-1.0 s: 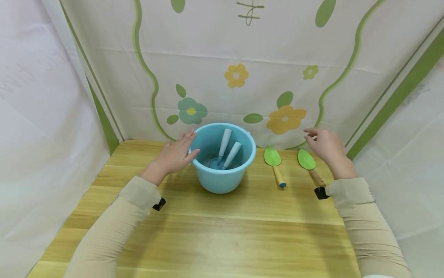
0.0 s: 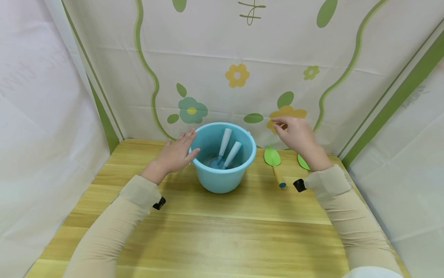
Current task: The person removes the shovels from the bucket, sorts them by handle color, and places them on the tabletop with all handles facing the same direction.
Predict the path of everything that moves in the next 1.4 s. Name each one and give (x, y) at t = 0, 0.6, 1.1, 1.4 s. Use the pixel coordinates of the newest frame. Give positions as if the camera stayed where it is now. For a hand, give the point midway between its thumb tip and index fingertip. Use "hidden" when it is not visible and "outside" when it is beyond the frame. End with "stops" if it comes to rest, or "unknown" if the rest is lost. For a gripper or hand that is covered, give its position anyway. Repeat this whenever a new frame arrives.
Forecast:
right hand: (274, 123) (243, 133) (234, 140) (232, 143)

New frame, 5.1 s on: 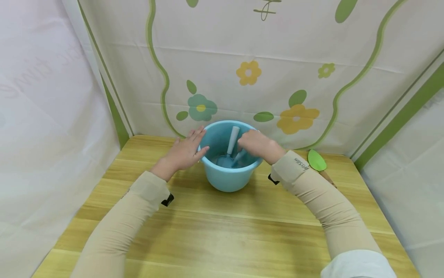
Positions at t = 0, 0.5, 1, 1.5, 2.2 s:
light blue shovel with pale handle: (237, 159) (237, 156) (237, 152) (236, 149) (242, 144)
right hand: (242, 151) (244, 148) (247, 146) (251, 143) (260, 138)

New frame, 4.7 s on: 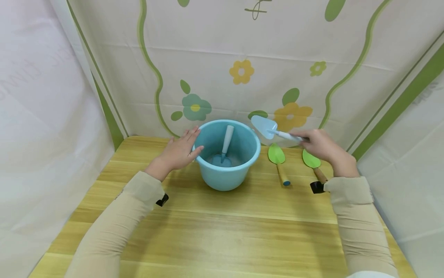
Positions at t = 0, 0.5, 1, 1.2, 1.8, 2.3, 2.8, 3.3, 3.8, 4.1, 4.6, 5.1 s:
light blue shovel with pale handle: (276, 133) (282, 137) (286, 145) (287, 148) (294, 150) (298, 156) (302, 164) (304, 174) (301, 184) (299, 188) (295, 198) (294, 209)
right hand: (296, 138) (299, 147) (301, 156) (301, 159) (307, 162) (308, 169) (309, 175) (314, 190) (311, 200) (310, 205) (307, 216) (307, 228)

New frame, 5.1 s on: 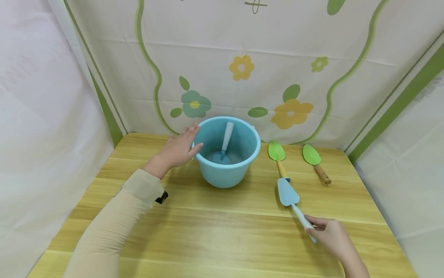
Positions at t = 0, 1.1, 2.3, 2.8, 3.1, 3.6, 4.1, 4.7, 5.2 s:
right hand: (307, 226) (305, 229) (299, 232) (297, 231) (302, 222) (306, 209) (309, 186) (303, 161) (290, 147)

